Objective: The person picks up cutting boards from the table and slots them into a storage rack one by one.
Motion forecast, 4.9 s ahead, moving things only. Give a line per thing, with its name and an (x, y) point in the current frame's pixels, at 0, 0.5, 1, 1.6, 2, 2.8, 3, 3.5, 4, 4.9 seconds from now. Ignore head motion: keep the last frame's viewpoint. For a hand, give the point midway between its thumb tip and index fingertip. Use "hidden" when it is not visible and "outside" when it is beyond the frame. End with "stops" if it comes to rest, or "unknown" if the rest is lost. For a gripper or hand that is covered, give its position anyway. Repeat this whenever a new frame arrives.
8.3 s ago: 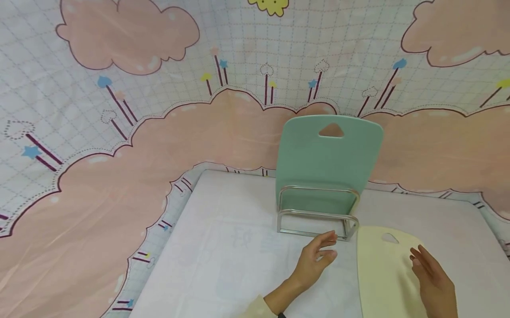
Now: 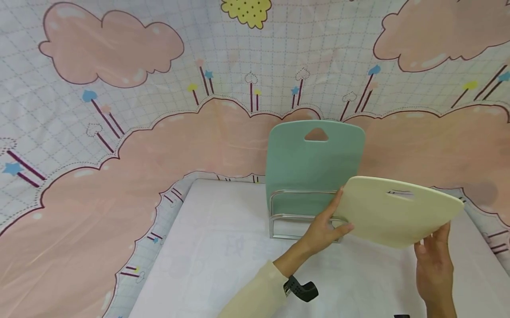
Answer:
cream cutting board: (394, 214) (386, 211) (379, 209) (371, 205) (363, 204) (348, 201) (345, 202) (335, 202) (326, 203) (316, 209)
left hand: (341, 206) (334, 207) (327, 206) (321, 203) (315, 200) (302, 198) (300, 198) (293, 198) (286, 200) (277, 205)
right hand: (421, 225) (414, 220) (406, 216) (398, 215) (390, 215) (375, 213) (372, 212) (364, 211) (356, 211) (345, 212)

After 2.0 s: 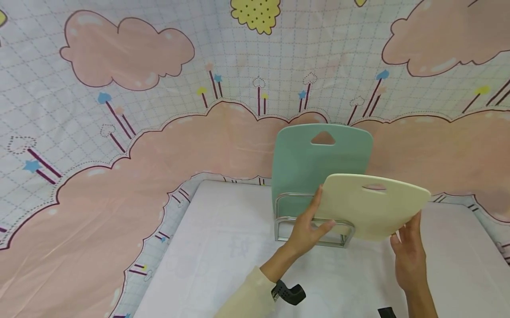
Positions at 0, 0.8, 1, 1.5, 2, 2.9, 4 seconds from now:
cream cutting board: (370, 208) (355, 206) (352, 206) (341, 206) (332, 207) (321, 213) (319, 211)
left hand: (321, 204) (308, 201) (306, 201) (299, 201) (291, 203) (283, 207) (284, 209)
right hand: (398, 221) (382, 218) (379, 218) (370, 216) (363, 216) (351, 216) (351, 214)

